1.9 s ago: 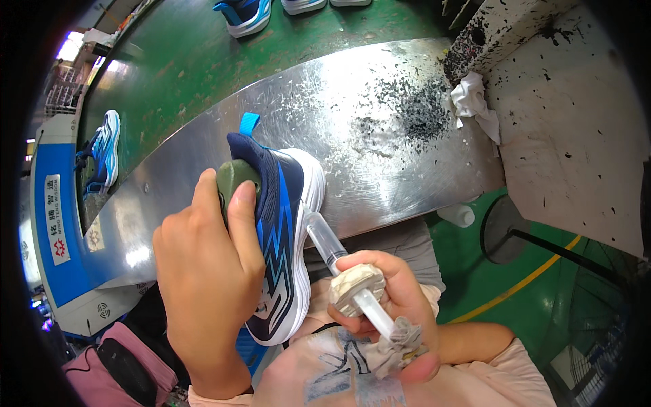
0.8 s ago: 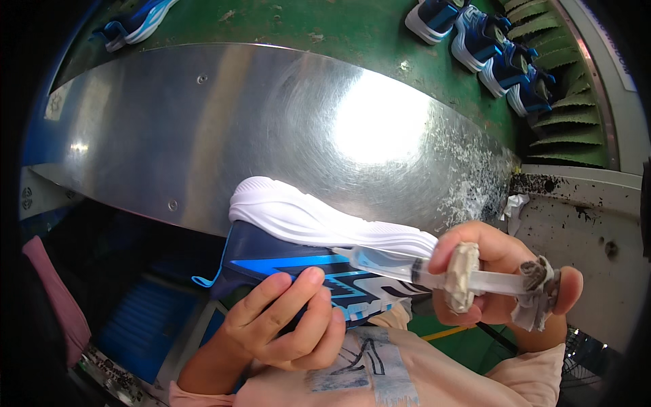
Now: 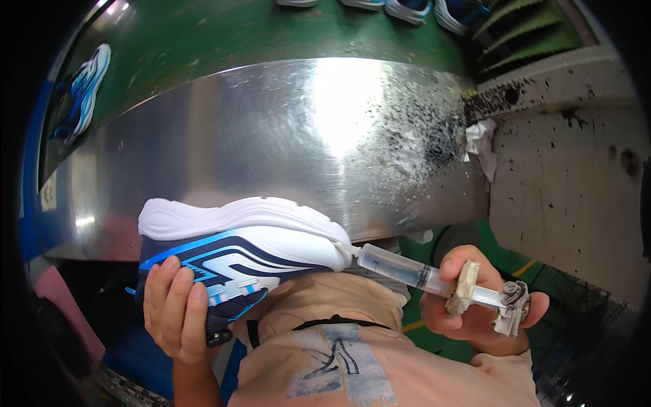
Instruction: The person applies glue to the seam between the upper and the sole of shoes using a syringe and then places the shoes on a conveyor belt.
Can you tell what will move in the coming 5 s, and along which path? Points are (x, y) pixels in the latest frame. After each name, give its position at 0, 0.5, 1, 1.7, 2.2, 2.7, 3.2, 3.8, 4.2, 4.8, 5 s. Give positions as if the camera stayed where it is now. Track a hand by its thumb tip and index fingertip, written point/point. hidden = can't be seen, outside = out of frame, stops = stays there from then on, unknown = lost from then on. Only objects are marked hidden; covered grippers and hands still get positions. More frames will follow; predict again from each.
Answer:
clear glue syringe with taped grip: (437, 282) (426, 298) (397, 282) (482, 220) (455, 182) (318, 132) (302, 133) (429, 201) (438, 231) (409, 225) (404, 226)
blue sneaker with white sole: (239, 259) (247, 233) (268, 200) (204, 132) (242, 179) (233, 213) (240, 206) (241, 197) (234, 207) stops
left hand: (224, 297)/(194, 287) (231, 276)/(186, 243) (223, 244)/(203, 161) (167, 149)/(155, 83) (210, 217)/(225, 143) (228, 278)/(208, 235) (219, 262)/(211, 212) (218, 243)/(218, 198) (226, 269)/(210, 220) (233, 282)/(208, 224) (230, 277)/(207, 223)
right hand: (561, 296)/(435, 265) (534, 366)/(426, 290) (467, 392)/(403, 281) (538, 302)/(462, 199) (441, 241)/(453, 153) (291, 205)/(312, 104) (291, 188)/(302, 102) (400, 265)/(422, 178) (555, 246)/(436, 212) (537, 217)/(395, 210) (541, 225)/(391, 213)

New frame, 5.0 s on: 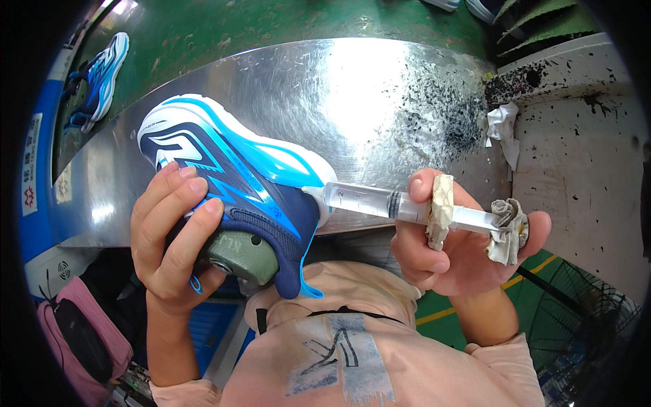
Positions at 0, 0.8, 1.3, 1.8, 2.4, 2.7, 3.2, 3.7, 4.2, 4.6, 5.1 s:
clear glue syringe with taped grip: (419, 209) (495, 174) (438, 165) (435, 167) (429, 190) (518, 166) (473, 194) (101, 167) (111, 172) (136, 181) (247, 270)
blue sneaker with white sole: (239, 188) (240, 136) outside stops
blue sneaker with white sole: (100, 82) (100, 82) (100, 82) (107, 79) (163, 149) (203, 135) (233, 215) (253, 216) (274, 204) (265, 203) (238, 213)
left hand: (234, 259)/(211, 201) (204, 179)/(206, 116) outside (105, 93)/(98, 94) (196, 221)/(161, 196) (175, 189)/(156, 66) (244, 283)/(249, 271) (261, 303)/(265, 284) (266, 309)/(270, 291) (263, 305)/(267, 291) (251, 290)/(256, 281)
right hand: (564, 216)/(404, 193) (583, 262)/(466, 151) (394, 231)/(434, 158) (390, 227)/(435, 157) (405, 242)/(430, 163) (564, 185)/(508, 149) (469, 236)/(475, 173) unknown

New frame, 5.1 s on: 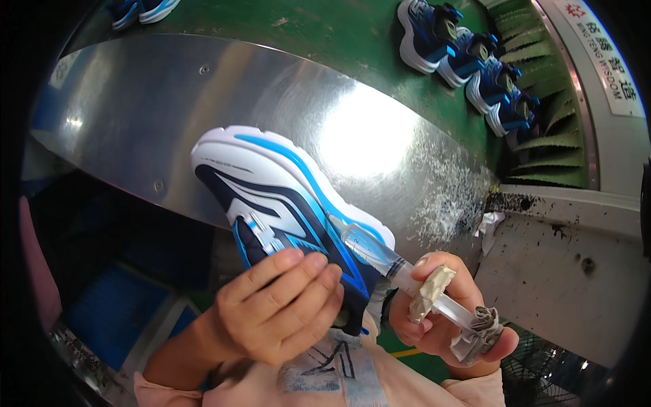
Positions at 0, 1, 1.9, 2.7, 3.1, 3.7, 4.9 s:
clear glue syringe with taped grip: (415, 282) (449, 279) (466, 289) (441, 225) (393, 250) (460, 309) (435, 304)
blue sneaker with white sole: (295, 219) (356, 219) (430, 251) (356, 221) (280, 246) (291, 255) (350, 216)
left hand: (321, 300)/(332, 292) (330, 258)/(357, 221) (421, 205)/(414, 167) (362, 266)/(405, 238) (277, 295)/(287, 305) (270, 283)/(271, 298) (321, 239)/(356, 176)
right hand: (540, 340)/(394, 262) (505, 297)/(420, 263) (506, 327)/(431, 259) (494, 233)/(449, 217) (560, 218)/(360, 236) (555, 336)/(442, 296) (473, 386)/(433, 296)

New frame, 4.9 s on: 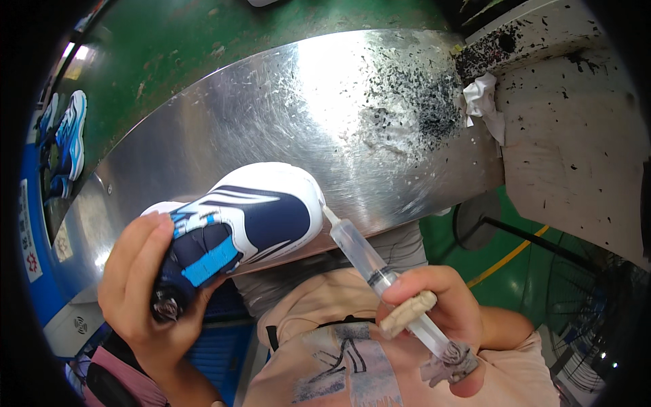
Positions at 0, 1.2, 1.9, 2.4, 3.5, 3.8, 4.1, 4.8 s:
clear glue syringe with taped grip: (395, 295) (408, 177) (401, 161) (404, 174) (438, 196) (82, 280) (92, 264) (118, 298)
blue sneaker with white sole: (239, 229) outside outside stops
blue sneaker with white sole: (67, 137) (67, 137) (77, 139) (146, 196) (212, 269) (211, 268) (212, 261) (201, 260)
left hand: (213, 276)/(166, 222) outside (82, 150)/(70, 152) (189, 291)/(147, 263) (251, 317)/(247, 318) (254, 331)/(249, 323) (260, 340)/(248, 325) (249, 339)/(241, 325)
right hand: outside/(389, 281) (373, 245)/(402, 163) (367, 230)/(400, 152) (375, 235)/(399, 150) (616, 335)/(436, 141) unknown

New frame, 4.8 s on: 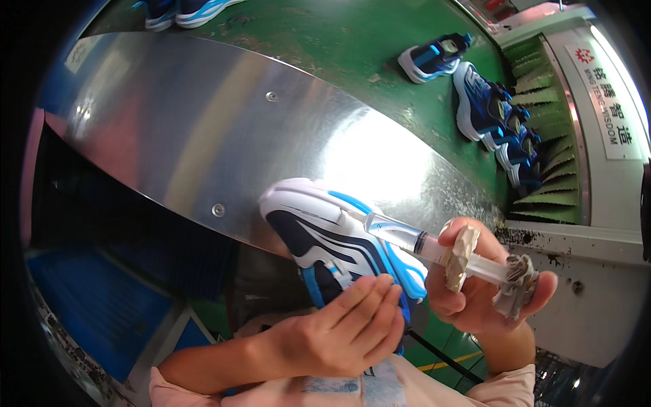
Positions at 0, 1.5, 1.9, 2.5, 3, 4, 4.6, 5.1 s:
clear glue syringe with taped grip: (448, 256) (464, 304) (465, 301) (475, 312) (448, 334) (460, 288) (480, 326) (477, 327)
blue sneaker with white sole: (344, 249) (377, 257) (394, 244) (416, 272) (417, 275) (347, 275) (350, 279) (355, 269)
left hand: (382, 328)/(387, 315) (381, 290)/(406, 264) (387, 272)/(434, 231) (445, 255)/(442, 229) (459, 240)/(436, 235) (347, 322)/(362, 324) (330, 303)/(344, 307) (345, 294)/(375, 275)
right hand: (583, 270)/(422, 233) (514, 316)/(436, 292) (505, 315)/(435, 284) (502, 343)/(450, 294) (464, 386)/(437, 317) (572, 285)/(445, 276) (546, 343)/(472, 317) (526, 352)/(458, 319)

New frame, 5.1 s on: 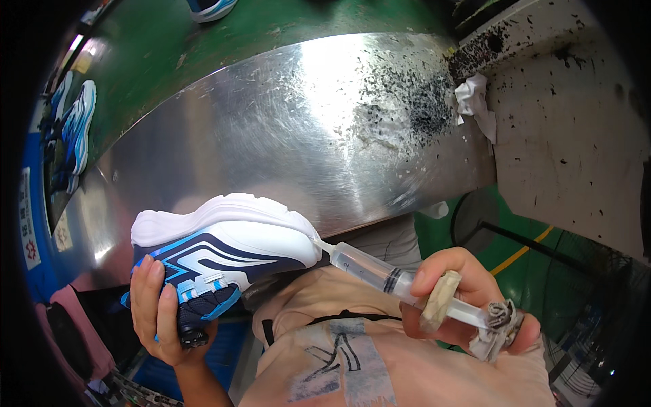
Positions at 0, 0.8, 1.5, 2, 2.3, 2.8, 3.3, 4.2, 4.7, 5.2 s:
clear glue syringe with taped grip: (417, 291) (375, 281) (367, 296) (430, 167) (430, 171) (438, 185) (389, 169) (443, 158) (386, 165) (234, 164)
blue sneaker with white sole: (222, 259) (236, 212) (218, 193) (218, 214) (215, 211) (210, 197) (202, 191) (146, 166) (189, 225) (181, 252)
left hand: (209, 294)/(167, 284) (198, 251)/(168, 187) (184, 228)/(163, 156) (198, 264)/(149, 238) (199, 262)/(148, 227) (190, 247)/(144, 197) (181, 242)/(138, 188) (128, 208)/(100, 162) (181, 265)/(173, 206) (183, 296)/(175, 262)
right hand: (564, 330)/(390, 272) outside/(367, 268) (395, 394)/(357, 285) (425, 256)/(421, 145) (434, 279)/(424, 155) (435, 307)/(423, 173) (549, 184)/(366, 148) (563, 241)/(403, 127) (353, 274)/(366, 126) (222, 229)/(224, 133)

